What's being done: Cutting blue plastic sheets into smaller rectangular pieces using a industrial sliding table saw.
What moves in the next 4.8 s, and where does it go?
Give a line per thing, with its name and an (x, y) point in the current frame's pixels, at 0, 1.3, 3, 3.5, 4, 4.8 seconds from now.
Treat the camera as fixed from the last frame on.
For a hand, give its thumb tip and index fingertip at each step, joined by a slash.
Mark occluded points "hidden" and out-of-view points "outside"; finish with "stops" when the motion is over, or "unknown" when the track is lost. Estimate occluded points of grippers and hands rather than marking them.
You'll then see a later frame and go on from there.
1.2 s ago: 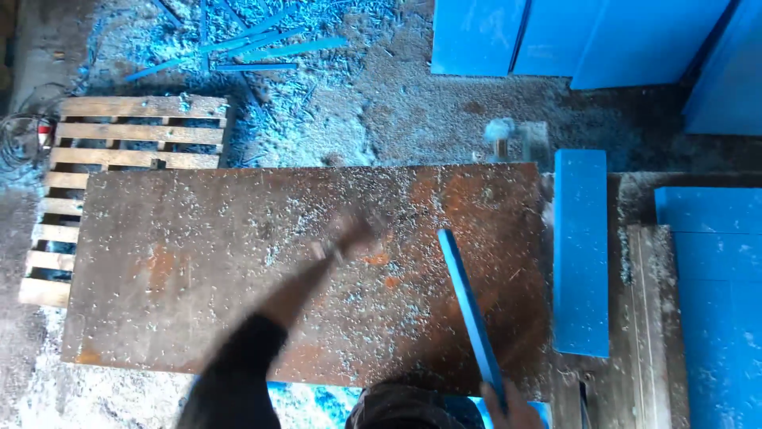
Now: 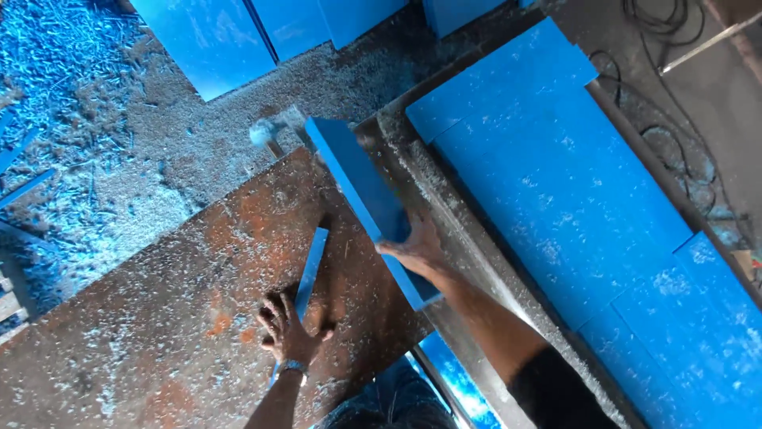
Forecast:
narrow blue plastic stick: (302, 298) (290, 267) outside outside outside outside
rectangular blue plastic block: (373, 209) (493, 176) (548, 244) stops
left hand: (338, 331)/(284, 294) (315, 321)/(260, 300) outside outside outside outside/(719, 409)
right hand: (377, 251)/(406, 209) (503, 225)/(516, 184) unknown

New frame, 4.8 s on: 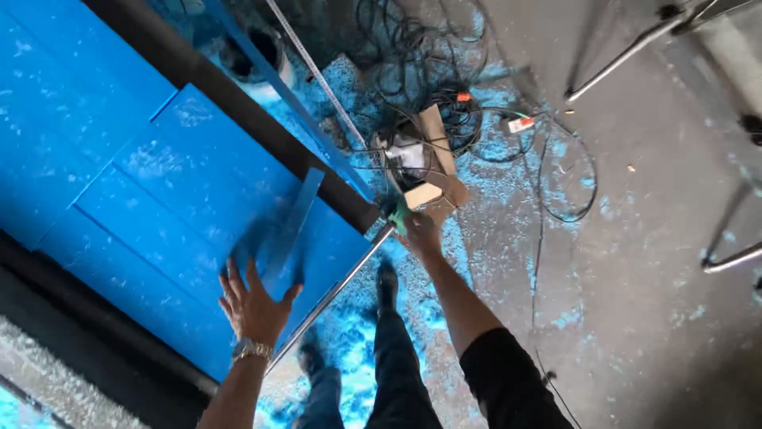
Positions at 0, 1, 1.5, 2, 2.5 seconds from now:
left hand: (301, 287)/(248, 263) (306, 294)/(250, 268) (371, 281)/(367, 267) (490, 271)/(474, 257) (646, 180)/(642, 144)
right hand: (404, 221)/(405, 217) (374, 181)/(379, 197) (370, 335)/(371, 296) (505, 314)/(486, 313) (702, 171)/(692, 177)

